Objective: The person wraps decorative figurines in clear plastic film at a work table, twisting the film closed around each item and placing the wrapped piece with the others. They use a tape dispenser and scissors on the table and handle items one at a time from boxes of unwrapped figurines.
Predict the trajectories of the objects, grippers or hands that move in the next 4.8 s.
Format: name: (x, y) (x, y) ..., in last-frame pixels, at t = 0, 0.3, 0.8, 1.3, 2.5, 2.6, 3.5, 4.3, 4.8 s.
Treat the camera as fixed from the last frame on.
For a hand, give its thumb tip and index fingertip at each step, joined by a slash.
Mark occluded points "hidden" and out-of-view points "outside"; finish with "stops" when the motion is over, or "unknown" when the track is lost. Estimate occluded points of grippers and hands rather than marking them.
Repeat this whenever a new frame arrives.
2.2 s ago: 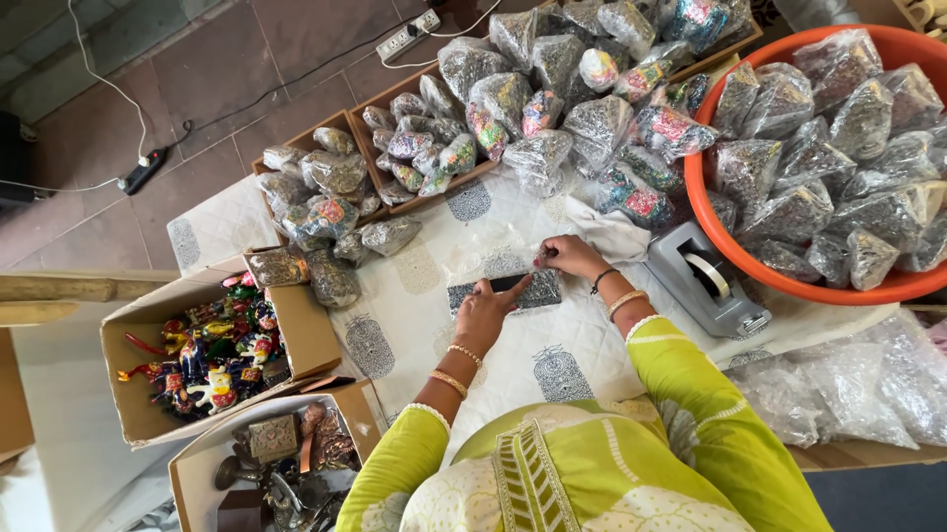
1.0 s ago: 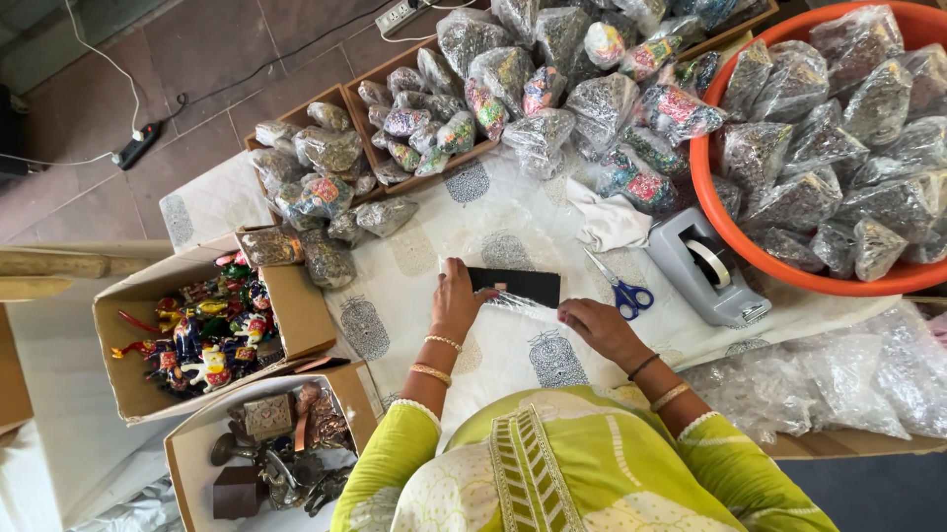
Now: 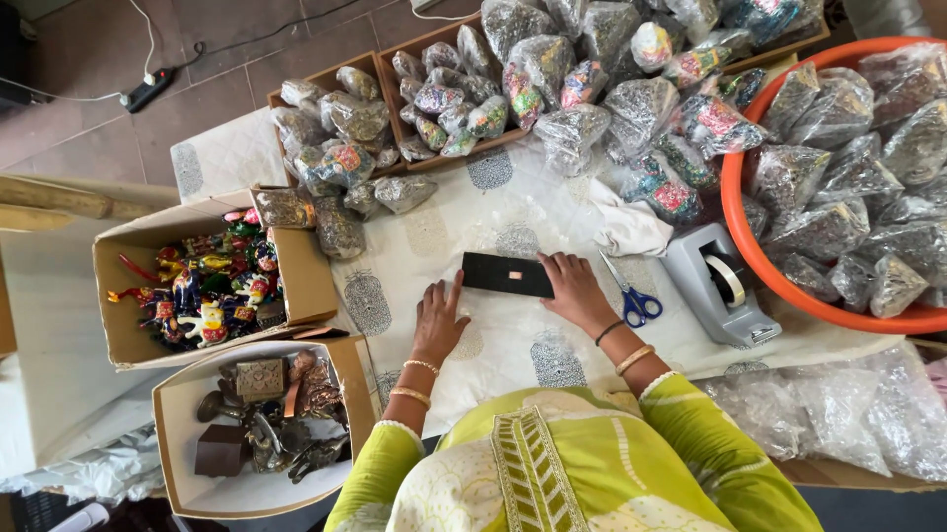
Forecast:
black rectangular box with decorated sides: (515, 275) (539, 243) (543, 227) (511, 238) (519, 247) stops
clear plastic wrapping sheet: (500, 310) (497, 305) (497, 288) (488, 272) (523, 251) (525, 252) (525, 249) (513, 252) (508, 250)
left hand: (469, 321)/(454, 270) (473, 330)/(455, 291) (492, 316)/(479, 303) (513, 333)/(521, 297) (512, 272)/(531, 228) (511, 267)/(531, 226) (510, 268)/(527, 232) (510, 268)/(530, 240) (539, 271)/(549, 253)
right hand: (542, 302)/(540, 253) (560, 280)/(572, 233) (561, 272)/(582, 229) (536, 277)/(545, 227) (600, 260)/(611, 249) (606, 252)/(619, 246) (602, 261)/(605, 243) (550, 264)/(556, 255) (531, 298)/(537, 275)

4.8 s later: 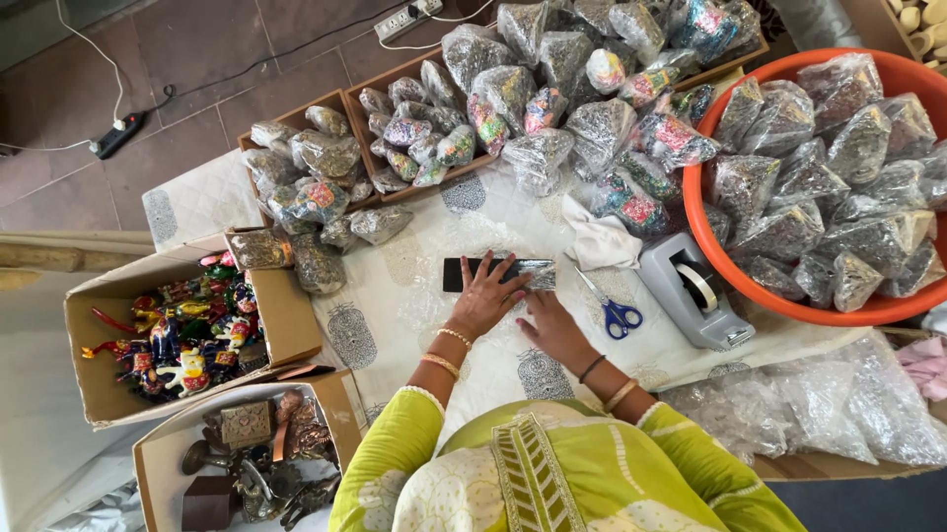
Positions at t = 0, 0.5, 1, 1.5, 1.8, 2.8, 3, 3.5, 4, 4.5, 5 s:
left hand: (523, 294)/(531, 276) (529, 289)/(523, 270) (532, 283)/(522, 267) (532, 283)/(519, 261) (524, 283)/(541, 255) (532, 289)/(539, 259) (530, 289)/(539, 259) (525, 288)/(537, 260) (531, 317)/(524, 289) (517, 311)/(525, 304) (520, 301)/(531, 295)
right hand: (518, 322)/(522, 299) (542, 253)/(543, 251) (543, 252)/(545, 251) (552, 259)/(551, 256) (541, 255)/(542, 245) (554, 262)/(549, 258) (552, 261)/(549, 258) (543, 287)/(538, 262) (546, 287)/(535, 274) (536, 298)/(532, 278) (539, 295)/(531, 278)

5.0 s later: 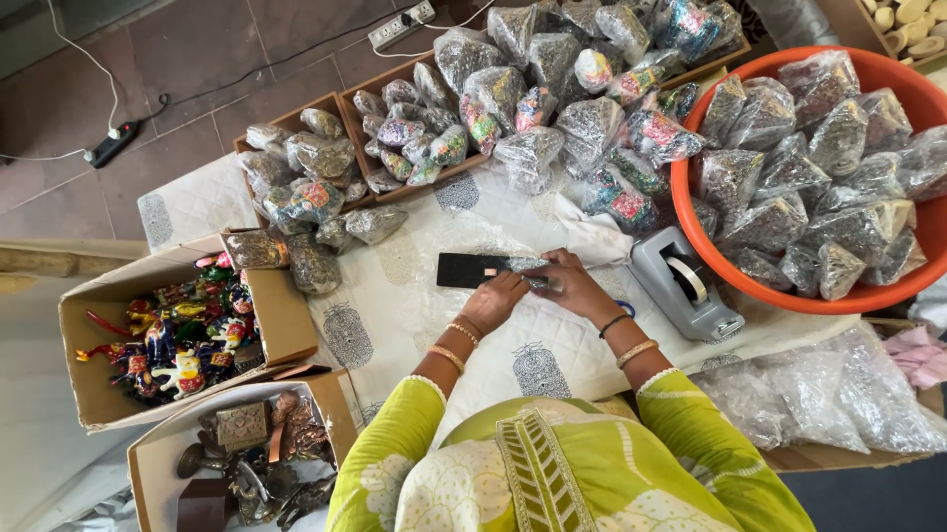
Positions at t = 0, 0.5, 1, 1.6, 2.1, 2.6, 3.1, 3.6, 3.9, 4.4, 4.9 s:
left hand: (515, 295)/(526, 289) (520, 323)/(526, 316) (529, 285)/(527, 284) (537, 321)/(537, 291) (526, 304)/(533, 299) (529, 289)/(527, 283) (527, 314)/(525, 306) (531, 296)/(533, 289) (537, 295)/(530, 284) (510, 273)/(506, 267) (452, 326)/(453, 306)
right hand: (534, 289)/(526, 272) (529, 299)/(529, 269) (543, 295)/(530, 264) (535, 306)/(532, 277) (545, 299)/(528, 276) (539, 319)/(535, 282) (540, 304)/(530, 282) (532, 301)/(538, 268) (542, 295)/(539, 264) (532, 299)/(535, 258) (534, 304)/(534, 267)

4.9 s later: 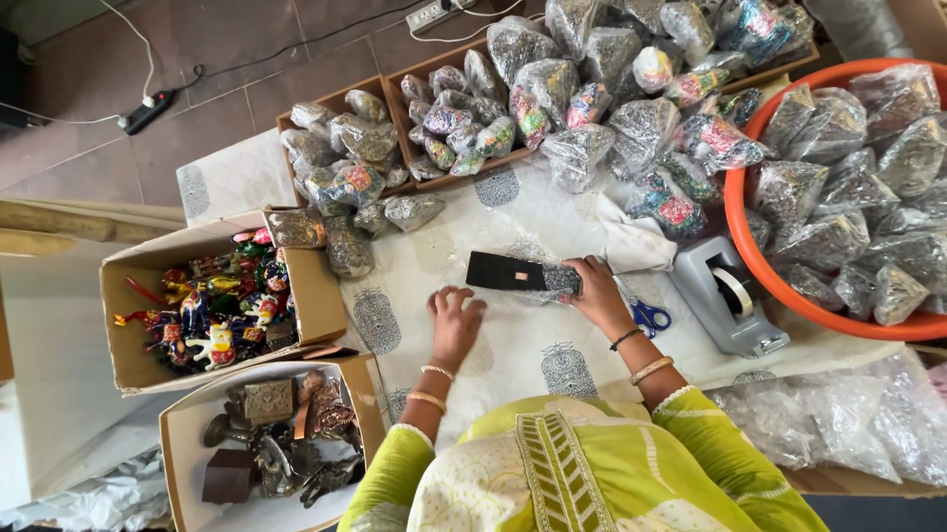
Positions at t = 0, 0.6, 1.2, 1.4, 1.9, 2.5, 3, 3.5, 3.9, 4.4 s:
left hand: (477, 317)/(480, 297) (480, 253)/(475, 250) (453, 245)/(451, 240) (507, 293)/(505, 284) (518, 283)/(531, 263) (521, 274)/(550, 231) (529, 269)/(534, 249) (523, 273)/(532, 274) (517, 278)/(532, 258) (525, 278)/(547, 265)

